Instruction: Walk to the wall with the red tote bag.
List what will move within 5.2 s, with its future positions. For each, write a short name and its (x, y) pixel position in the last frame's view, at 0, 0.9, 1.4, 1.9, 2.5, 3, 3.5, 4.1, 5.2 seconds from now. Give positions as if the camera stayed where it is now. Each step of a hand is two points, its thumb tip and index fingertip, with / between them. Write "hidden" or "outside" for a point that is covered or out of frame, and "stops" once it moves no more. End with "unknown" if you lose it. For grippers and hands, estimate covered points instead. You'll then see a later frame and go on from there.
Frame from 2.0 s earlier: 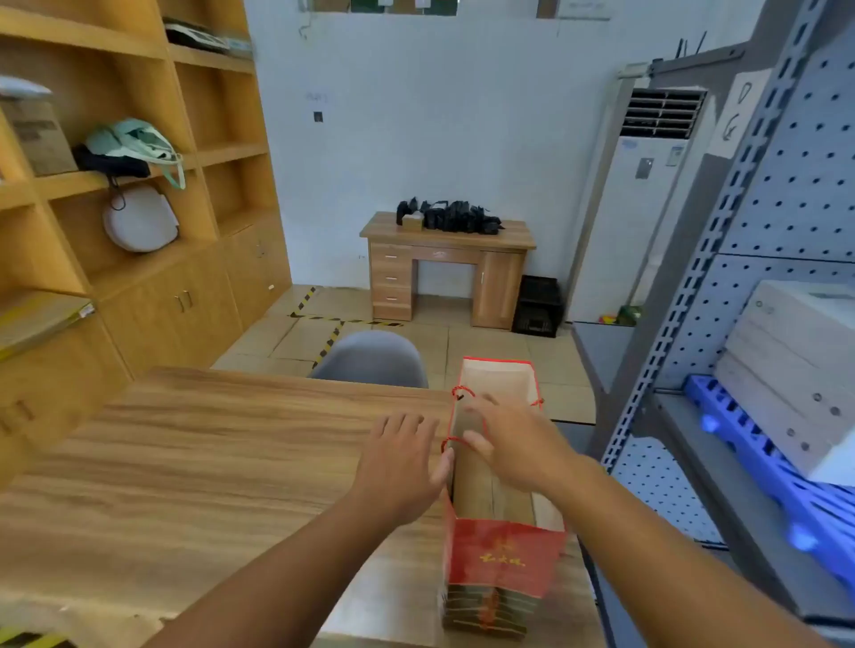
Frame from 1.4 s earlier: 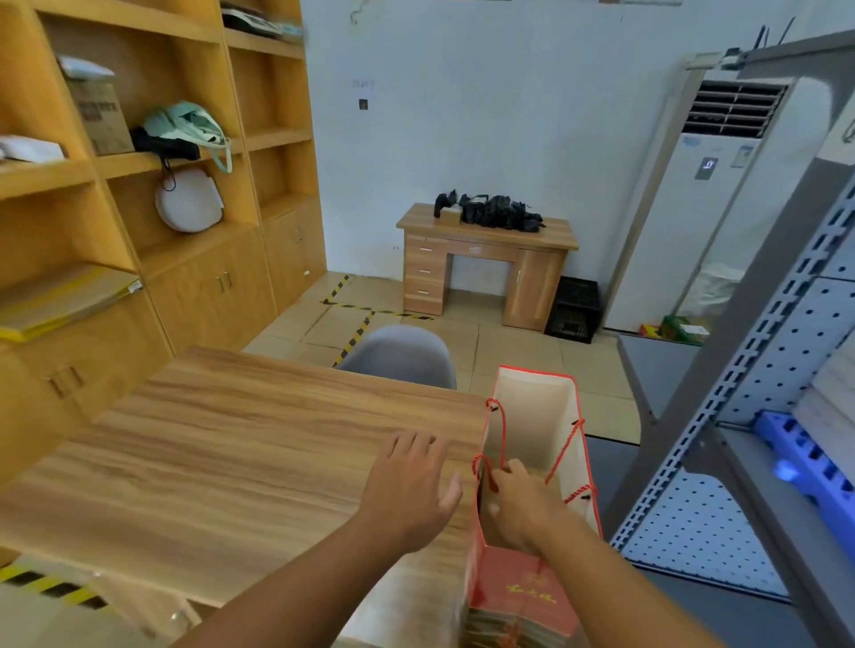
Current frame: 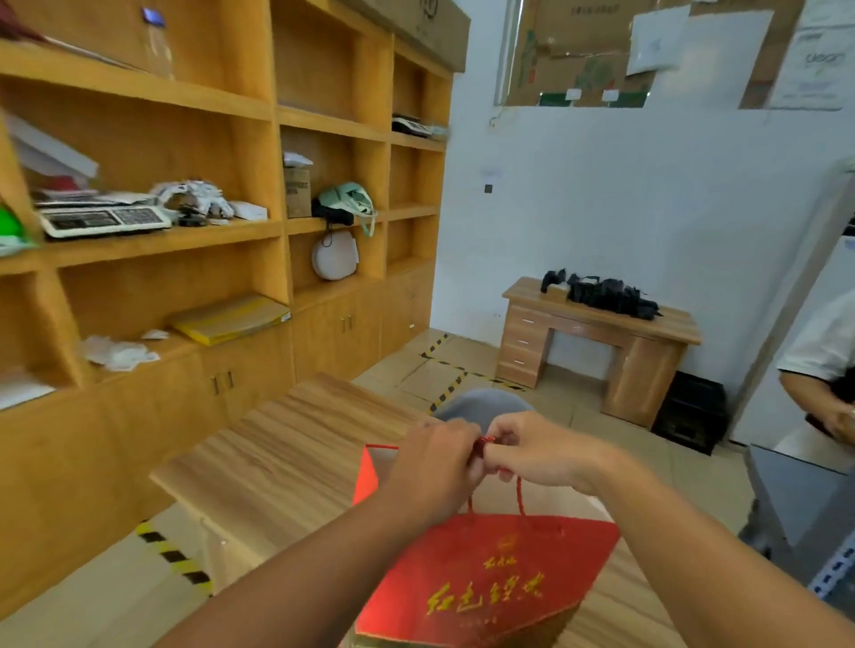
red paper tote bag: (484, 568) outside outside outside outside outside outside (52, 288) (209, 255)
left hand: (478, 454)/(471, 462) outside outside outside outside outside outside (103, 265)/(98, 264) (240, 237)/(240, 237)
right hand: (490, 459)/(490, 464) (59, 633)/(72, 638) outside outside outside outside outside (117, 267)/(121, 271) (251, 239)/(254, 242)

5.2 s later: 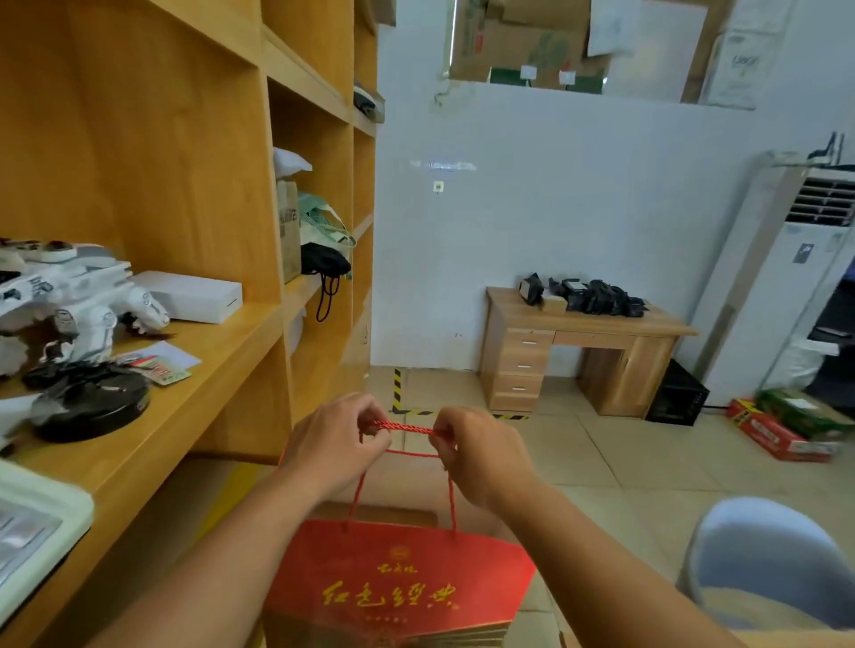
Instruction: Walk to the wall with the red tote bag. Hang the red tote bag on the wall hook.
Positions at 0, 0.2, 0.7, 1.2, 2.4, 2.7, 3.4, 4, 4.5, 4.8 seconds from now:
red paper tote bag: (398, 575) (421, 493) (451, 372) (437, 311) (443, 256) (440, 245) (450, 233) (441, 224) (438, 213) (440, 209)
left hand: (389, 429)/(389, 428) (409, 393)/(409, 391) (437, 314)/(438, 313) (434, 269)/(431, 265) (440, 237)/(438, 235) (437, 229)/(435, 227) (444, 217)/(443, 215) (437, 211)/(437, 209) (435, 198)/(435, 196) (435, 185)/(435, 183)
right hand: (434, 426)/(435, 432) (447, 384)/(449, 389) (464, 314)/(464, 316) (451, 270)/(452, 272) (451, 236)/(451, 236) (448, 229)/(450, 227) (454, 218)/(455, 216) (446, 210)/(448, 208) (442, 197)/(444, 197) (443, 183)/(444, 184)

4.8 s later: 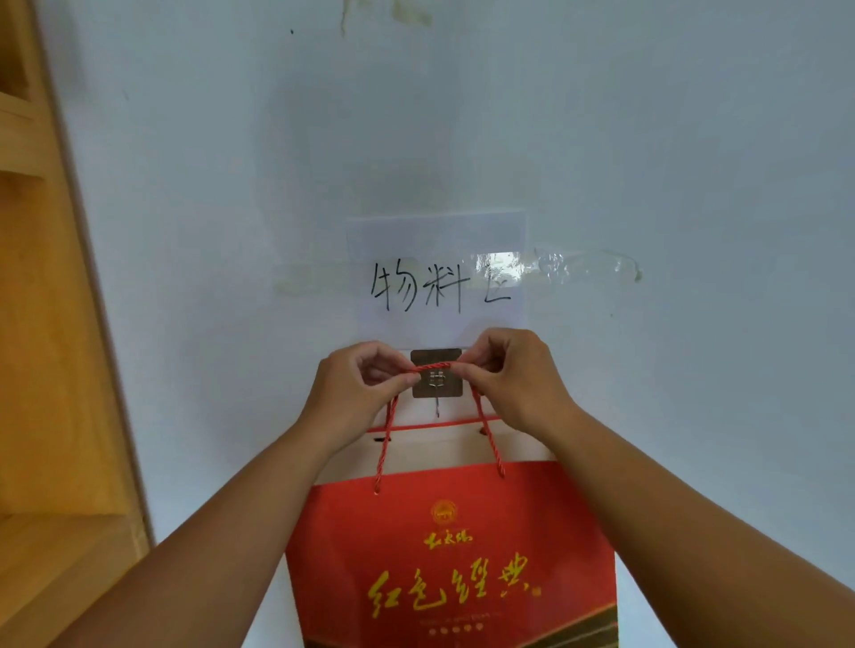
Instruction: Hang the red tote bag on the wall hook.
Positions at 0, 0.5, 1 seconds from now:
red paper tote bag: (452, 548) (447, 569) (454, 631)
left hand: (415, 379)/(411, 371) (418, 411)/(415, 406) (420, 461)/(409, 456)
right hand: (457, 365)/(465, 369) (455, 405)/(457, 411) (443, 433)/(453, 429)

